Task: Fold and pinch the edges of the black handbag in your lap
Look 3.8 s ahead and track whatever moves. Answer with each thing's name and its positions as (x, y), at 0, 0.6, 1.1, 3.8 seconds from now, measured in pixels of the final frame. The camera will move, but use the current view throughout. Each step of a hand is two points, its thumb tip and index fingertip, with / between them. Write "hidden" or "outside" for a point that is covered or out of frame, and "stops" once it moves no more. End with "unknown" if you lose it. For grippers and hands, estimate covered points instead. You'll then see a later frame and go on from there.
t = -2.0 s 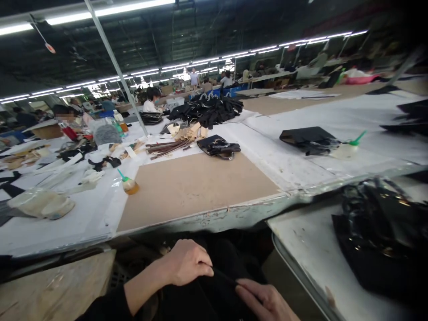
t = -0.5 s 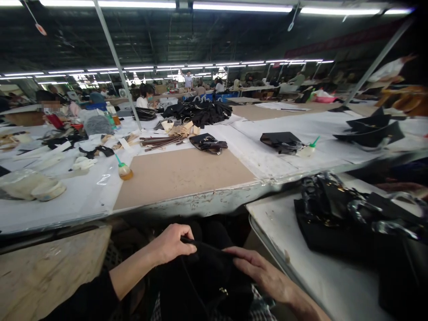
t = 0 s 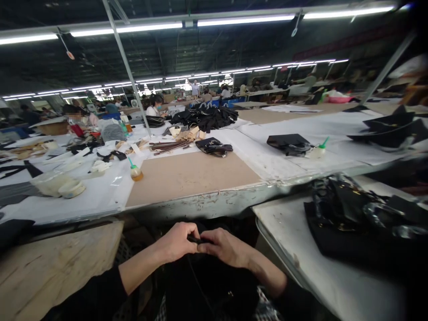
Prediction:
black handbag: (207, 285) (183, 285) (166, 263) hidden
left hand: (202, 250)/(198, 246) (185, 252)/(185, 253) (173, 268)/(170, 258) (194, 171)/(193, 168)
right hand: (203, 250)/(205, 254) (190, 254)/(195, 263) (179, 253)/(174, 253) unknown

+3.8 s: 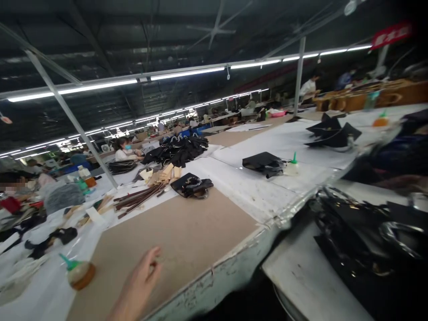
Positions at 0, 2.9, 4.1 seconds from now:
black handbag: (191, 186) outside outside

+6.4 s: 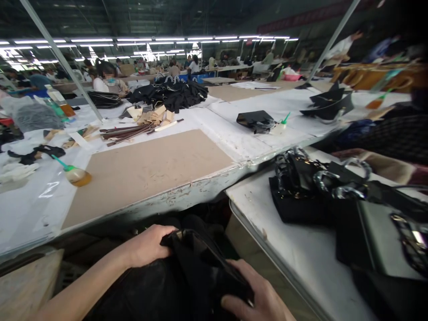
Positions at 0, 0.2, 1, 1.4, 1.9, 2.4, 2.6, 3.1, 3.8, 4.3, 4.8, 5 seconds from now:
black handbag: (187, 281) (203, 295) (215, 285) (215, 289) (192, 279) (182, 283) (180, 286) (179, 289) (173, 282) (171, 279) (172, 282) (175, 278)
left hand: (175, 254)/(182, 247) (163, 266)/(183, 263) (200, 259)/(195, 267) (200, 258)/(193, 272) (187, 259)/(188, 259) (179, 254)/(172, 268) (178, 257)/(175, 263) (177, 253)/(174, 250) (171, 245)/(175, 249) (169, 246)/(173, 251) (172, 252)/(174, 258) (175, 246)/(171, 252)

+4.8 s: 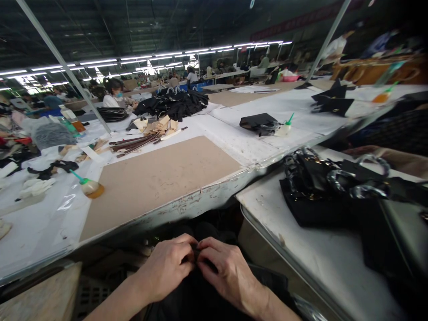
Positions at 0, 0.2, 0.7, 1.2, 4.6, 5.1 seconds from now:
black handbag: (194, 293) (197, 290) (198, 286) (198, 291) (187, 289) (185, 292)
left hand: (191, 262)/(194, 268) (193, 256)/(190, 262) (194, 250)/(198, 253) (196, 256)/(194, 263) unknown
right hand: (204, 260)/(201, 266) (206, 258)/(207, 262) (205, 255)/(197, 244) (202, 257)/(198, 267) (193, 254)/(191, 255) (198, 256)/(198, 259)

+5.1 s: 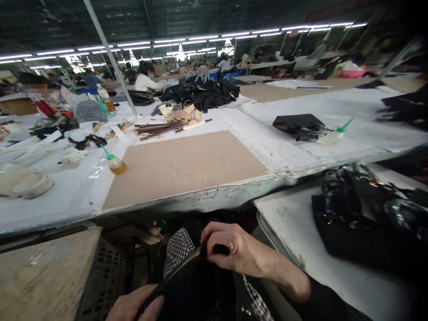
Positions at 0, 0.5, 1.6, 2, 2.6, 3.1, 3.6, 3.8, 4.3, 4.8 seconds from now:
black handbag: (195, 289) (193, 299) (190, 305) (197, 294) (208, 292) (208, 287) (219, 304) (218, 312) (202, 296) outside
right hand: (212, 257)/(212, 260) (212, 253)/(215, 255) (207, 252)/(210, 256) (205, 252)/(204, 249) (207, 257)/(205, 246) (231, 291)/(214, 250) outside outside (235, 316)/(215, 295) outside/(258, 288)

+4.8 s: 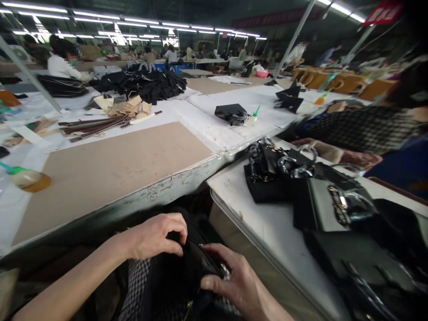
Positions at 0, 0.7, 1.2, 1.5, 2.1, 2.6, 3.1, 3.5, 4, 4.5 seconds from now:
black handbag: (184, 281) (200, 263) (193, 271) (191, 264) (193, 258) (191, 262) (189, 266) (186, 263) (189, 263) (182, 270)
left hand: (184, 252)/(184, 250) (196, 241)/(190, 244) (189, 251)/(183, 251) (190, 237)/(183, 241) (190, 228)/(184, 232) (190, 230)/(181, 233) (186, 237)/(180, 238) (183, 234)/(176, 237) (186, 235)/(177, 227) (153, 268)/(172, 246)
right hand: (201, 280)/(200, 246) (215, 251)/(212, 243) (211, 260)/(207, 260) (208, 254)/(212, 266) (207, 238)/(204, 230) (208, 242)/(202, 243) (194, 239)/(200, 251) (198, 241)/(206, 254) (194, 242)/(203, 255) (194, 249)/(188, 255)

